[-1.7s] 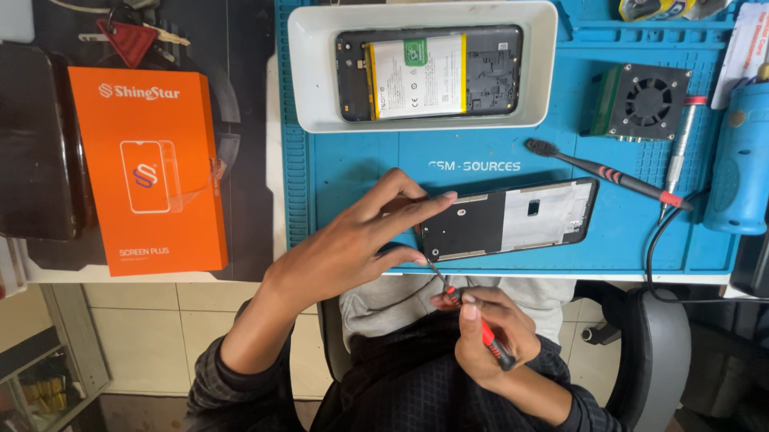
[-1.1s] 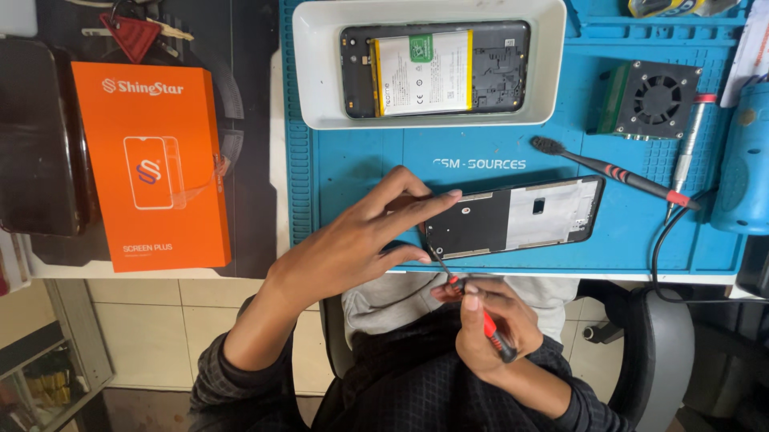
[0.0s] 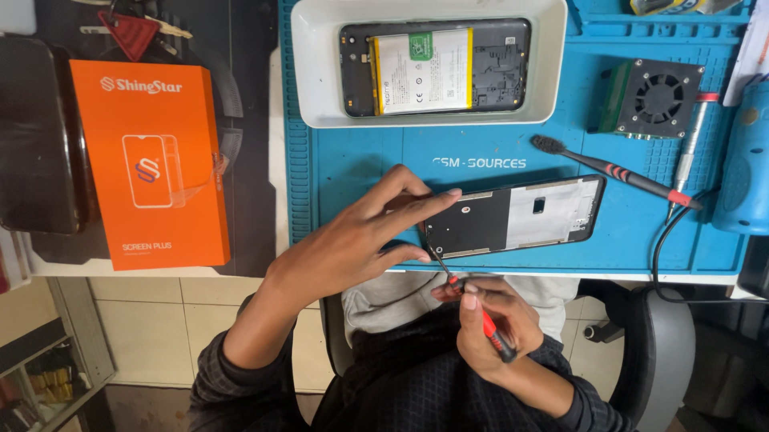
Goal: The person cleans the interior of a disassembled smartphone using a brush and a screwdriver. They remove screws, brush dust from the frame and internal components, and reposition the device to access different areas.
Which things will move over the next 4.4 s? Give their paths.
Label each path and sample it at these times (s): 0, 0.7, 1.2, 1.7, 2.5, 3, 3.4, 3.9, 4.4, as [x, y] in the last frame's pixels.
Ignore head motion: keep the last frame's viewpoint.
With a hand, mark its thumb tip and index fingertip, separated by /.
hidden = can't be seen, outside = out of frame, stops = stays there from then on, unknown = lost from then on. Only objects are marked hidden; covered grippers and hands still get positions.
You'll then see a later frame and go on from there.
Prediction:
black and silver phone frame: [513, 217] [508, 220] [440, 264] [437, 178] [466, 181] [470, 184] [474, 208] [449, 222] [448, 212]
red and black screwdriver: [478, 313] [641, 335] [679, 297] [664, 195] stops
black and red toothbrush: [615, 172] [615, 172] [615, 172] [625, 137] outside outside [590, 158] [493, 195] [472, 189]
left hand: [424, 269]/[461, 197] [434, 286]/[453, 189] [425, 320]/[418, 173] [328, 55]/outside [377, 54]/outside [380, 48]/[529, 12] [384, 98]/[526, 46] [337, 180]/[431, 34] [336, 180]/[424, 34]
right hand: [473, 297]/[473, 296] [598, 300]/[609, 280] [594, 271]/[609, 224] [669, 175]/[665, 145] outside outside [620, 208]/[635, 168] [481, 253]/[472, 224] [471, 241]/[462, 205]

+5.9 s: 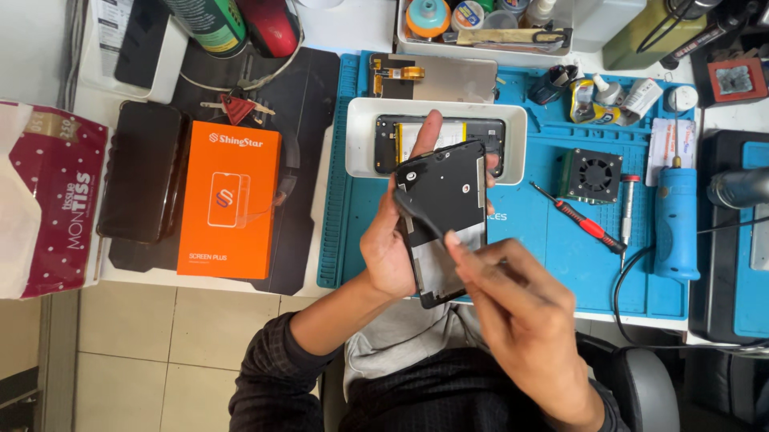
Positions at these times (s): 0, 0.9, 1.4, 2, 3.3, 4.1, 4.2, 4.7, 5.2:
black and silver phone frame: [443, 224] [426, 212] [386, 194] [376, 193] [339, 194] [439, 202] [444, 205] [465, 227] [461, 237]
black and red toothbrush: [463, 252] [440, 275] [444, 306] [436, 291] [524, 230] [702, 19] [695, 22] [669, 181] [590, 199]
left hand: [389, 176]/[433, 120] [355, 163]/[401, 109] [316, 167]/[355, 111] [284, 165]/[331, 112] [221, 198]/[283, 144] [372, 144]/[431, 99] [381, 147]/[441, 101] [405, 173]/[480, 132] [398, 178]/[478, 139]
right hand: [460, 271]/[448, 231] [456, 306]/[434, 262] [461, 334]/[436, 286] [460, 326]/[433, 287] [496, 265]/[492, 248] [696, 28]/[690, 3] [699, 27]/outside [673, 182]/[670, 160] [601, 195]/[583, 181]

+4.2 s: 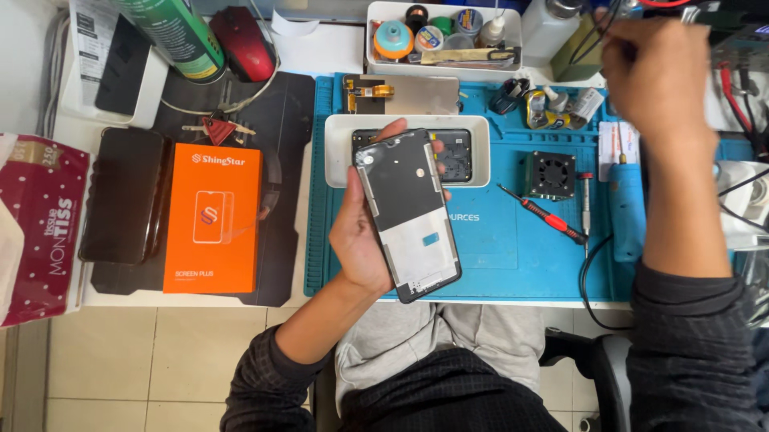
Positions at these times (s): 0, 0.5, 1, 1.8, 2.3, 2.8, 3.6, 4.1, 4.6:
black and silver phone frame: [408, 216] [427, 234] [424, 243] [424, 240] [428, 241] [421, 243] [419, 247] [412, 243] [403, 232]
black and red toothbrush: [615, 42] [605, 180] [537, 201] [542, 204] [565, 223] [530, 232] [527, 275] [523, 243] [512, 289]
left hand: [346, 166]/[399, 123] [366, 188]/[435, 148] [360, 193]/[434, 154] [376, 201]/[443, 163] [388, 207]/[449, 169] [376, 204]/[438, 170] [367, 182]/[439, 165] [358, 174]/[426, 151] [344, 170]/[406, 144]
right hand: [619, 46]/[610, 24] [609, 181]/[603, 161] [548, 197]/[528, 184] [551, 214]/[544, 189] [569, 232]/[559, 204] [547, 254]/[541, 240] [538, 281]/[519, 258] [523, 271]/[506, 242] [521, 297]/[495, 271]

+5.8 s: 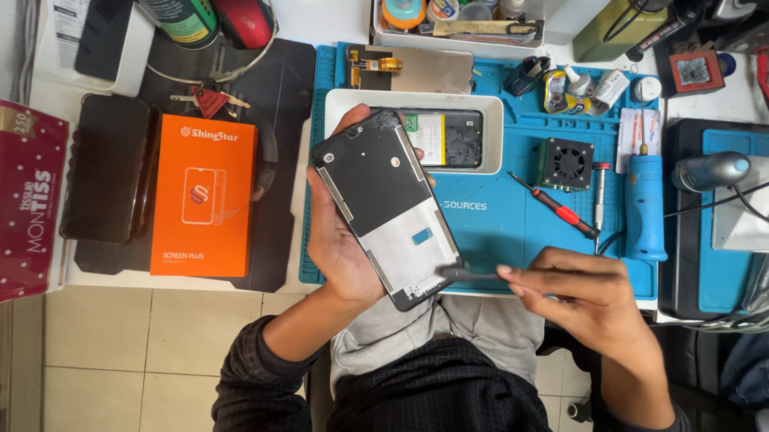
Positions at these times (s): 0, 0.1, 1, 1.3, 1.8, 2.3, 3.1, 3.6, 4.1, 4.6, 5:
black and silver phone frame: [389, 210] [390, 208] [404, 229] [418, 248] [437, 255] [444, 261] [456, 273] [460, 272] [457, 272] [457, 270] [441, 249]
black and red toothbrush: [519, 281] [533, 262] [532, 260] [540, 247] [555, 251] [570, 221] [581, 219] [593, 222] [598, 236] [555, 293] [556, 260]
left hand: [299, 169]/[363, 117] [300, 166]/[361, 112] [319, 171]/[390, 131] [343, 182]/[423, 149] [375, 186]/[457, 164] [397, 181]/[472, 171] [429, 194]/[499, 193] [436, 196]/[505, 197] [430, 198]/[498, 196] [427, 194]/[497, 189] [389, 173]/[463, 160]
right hand: [522, 286]/[512, 262] [525, 282]/[518, 255] [522, 266]/[516, 248] [537, 248]/[533, 232] [553, 259]/[545, 238] [568, 243]/[564, 221] [593, 230]/[589, 198] [598, 236]/[593, 203] [597, 247]/[593, 215] [577, 300]/[561, 275] [560, 300]/[537, 270]

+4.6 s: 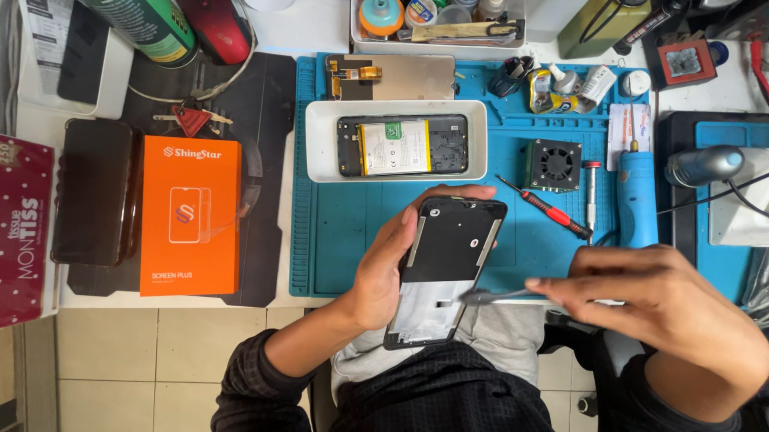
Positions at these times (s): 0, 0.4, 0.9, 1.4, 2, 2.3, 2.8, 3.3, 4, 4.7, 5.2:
black and silver phone frame: [442, 276] [426, 255] [381, 221] [334, 209] [369, 199] [403, 225] [394, 220] [485, 281] [462, 271] [464, 280] [462, 281]
black and red toothbrush: [547, 292] [546, 258] [530, 279] [467, 303] [496, 334] [453, 281] [546, 326] [525, 273] [548, 186] [597, 203] [566, 189]
left hand: [406, 201]/[480, 191] [369, 182]/[445, 163] [301, 174]/[360, 134] [232, 208]/[267, 145] [261, 205]/[300, 140] [298, 229]/[356, 173] [302, 202]/[367, 160] [441, 215]/[520, 205] [412, 218]/[477, 179] [411, 220]/[478, 177] [408, 223]/[481, 186]
right hand: [569, 298]/[553, 273] [552, 299]/[528, 269] [538, 307]/[519, 276] [473, 305]/[467, 282] [496, 332]/[488, 310] [463, 305]/[453, 274] [544, 342]/[522, 313] [564, 292]/[502, 255] [576, 212]/[514, 186] [600, 214]/[590, 191] [571, 197]/[560, 167]

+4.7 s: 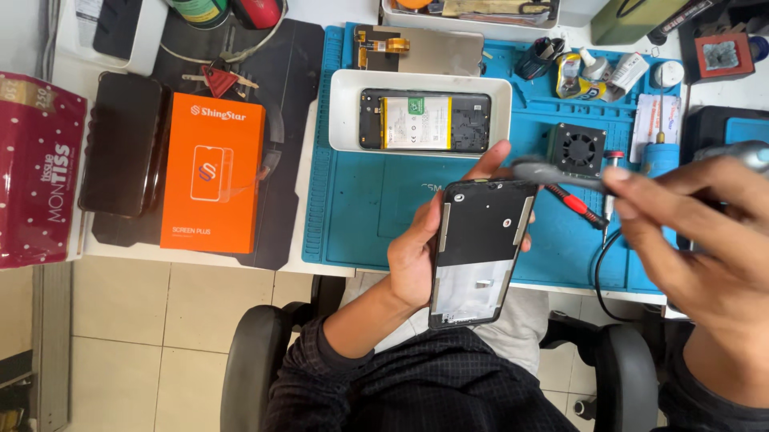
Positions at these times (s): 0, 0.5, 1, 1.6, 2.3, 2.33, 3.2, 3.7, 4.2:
black and silver phone frame: [479, 256] [477, 257] [517, 246] [488, 220] [489, 201] [487, 201] [470, 190] [464, 189] [463, 188]
black and red toothbrush: [625, 186] [593, 168] [628, 213] [661, 258] [650, 239] [647, 238] [613, 226] stops
left hand: [431, 190]/[502, 155] [427, 193]/[504, 164] [554, 296]/[511, 204] [552, 227]/[537, 199] [509, 194]/[499, 183] [505, 192]/[496, 182] [476, 173]/[472, 171] [479, 177]/[468, 155] [493, 184]/[485, 167]
right hand: [627, 199]/[619, 172] [598, 178]/[590, 144] [570, 267]/[560, 209] [575, 238]/[561, 237] [545, 218]/[535, 208] [543, 216]/[532, 206] [515, 205]/[508, 197] stops

